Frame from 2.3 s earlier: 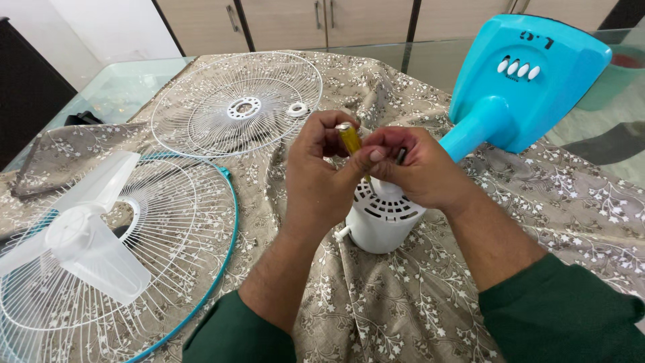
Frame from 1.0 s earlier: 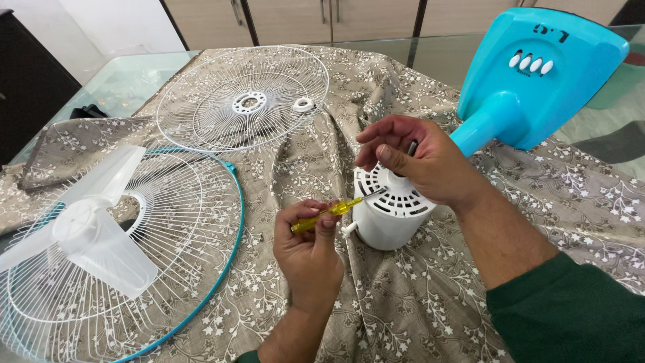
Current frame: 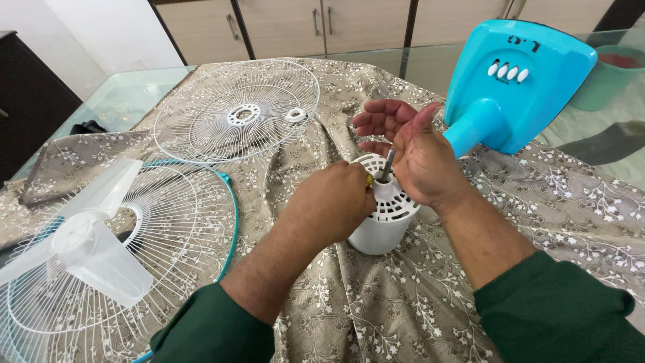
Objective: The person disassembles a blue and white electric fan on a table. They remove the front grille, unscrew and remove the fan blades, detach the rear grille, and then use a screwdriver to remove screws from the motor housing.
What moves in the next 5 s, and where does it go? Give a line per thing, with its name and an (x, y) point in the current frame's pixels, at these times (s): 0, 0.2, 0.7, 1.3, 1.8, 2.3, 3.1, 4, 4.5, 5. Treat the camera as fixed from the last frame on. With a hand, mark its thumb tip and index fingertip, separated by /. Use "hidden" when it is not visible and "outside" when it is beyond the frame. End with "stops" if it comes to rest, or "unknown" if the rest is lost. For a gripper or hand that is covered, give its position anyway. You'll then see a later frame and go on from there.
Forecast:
yellow-handled screwdriver: (369, 180) (364, 177) (260, 214) (247, 254) (344, 251) (457, 144) (389, 122) (378, 121) (374, 117) (366, 117)
left hand: (368, 193)/(355, 194) (367, 188)/(352, 187) (276, 215)/(267, 223) (254, 250)/(252, 248) (335, 236)/(357, 221) (385, 202)/(323, 145) (381, 204)/(347, 155) (354, 168)/(348, 139) (376, 112)/(389, 89) (375, 116)/(364, 95)
right hand: (440, 103)/(368, 110) (439, 102)/(369, 110) (461, 76)/(408, 99) (286, 313)/(288, 287) (344, 267)/(361, 245) (465, 134)/(471, 117) (388, 113)/(393, 103) (367, 134)/(372, 128) (370, 141)/(365, 134) (370, 144)/(361, 140)

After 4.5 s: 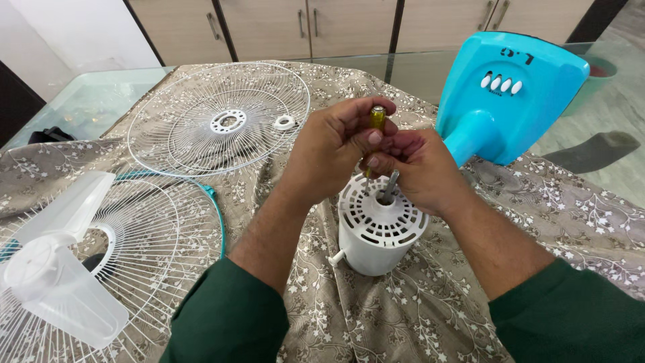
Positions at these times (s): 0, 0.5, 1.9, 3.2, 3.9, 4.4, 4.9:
yellow-handled screwdriver: (375, 136) (367, 137) (345, 153) (327, 165) (327, 165) (344, 143) (354, 147)
left hand: (378, 133)/(392, 109) (379, 139)/(366, 116) (347, 124)/(336, 108) (316, 136)/(314, 134) (312, 148)/(293, 143) (332, 117)/(319, 97) (350, 124)/(356, 97)
right hand: (370, 161)/(364, 152) (369, 163)/(359, 158) (366, 158)/(351, 153) (361, 161)/(348, 152) (359, 162)/(347, 150) (360, 169)/(351, 161) (360, 169)/(356, 165)

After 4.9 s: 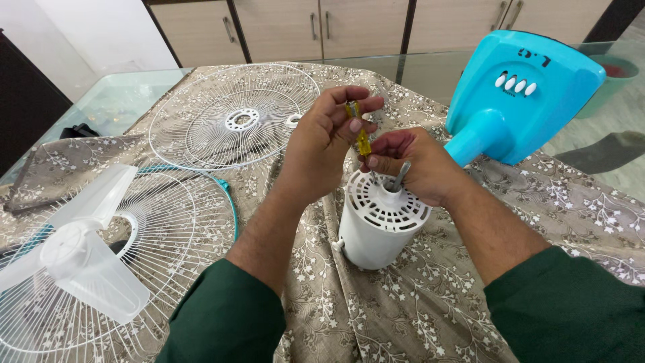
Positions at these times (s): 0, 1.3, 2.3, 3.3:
yellow-handled screwdriver: (362, 141) (372, 133) (368, 140) (361, 148)
left hand: (358, 118)/(364, 93) (381, 135)/(376, 116) (384, 142)/(370, 130) (357, 131)/(359, 102)
right hand: (367, 163)/(363, 159) (377, 155)/(358, 147) (373, 149)/(355, 153) (368, 148)/(352, 157)

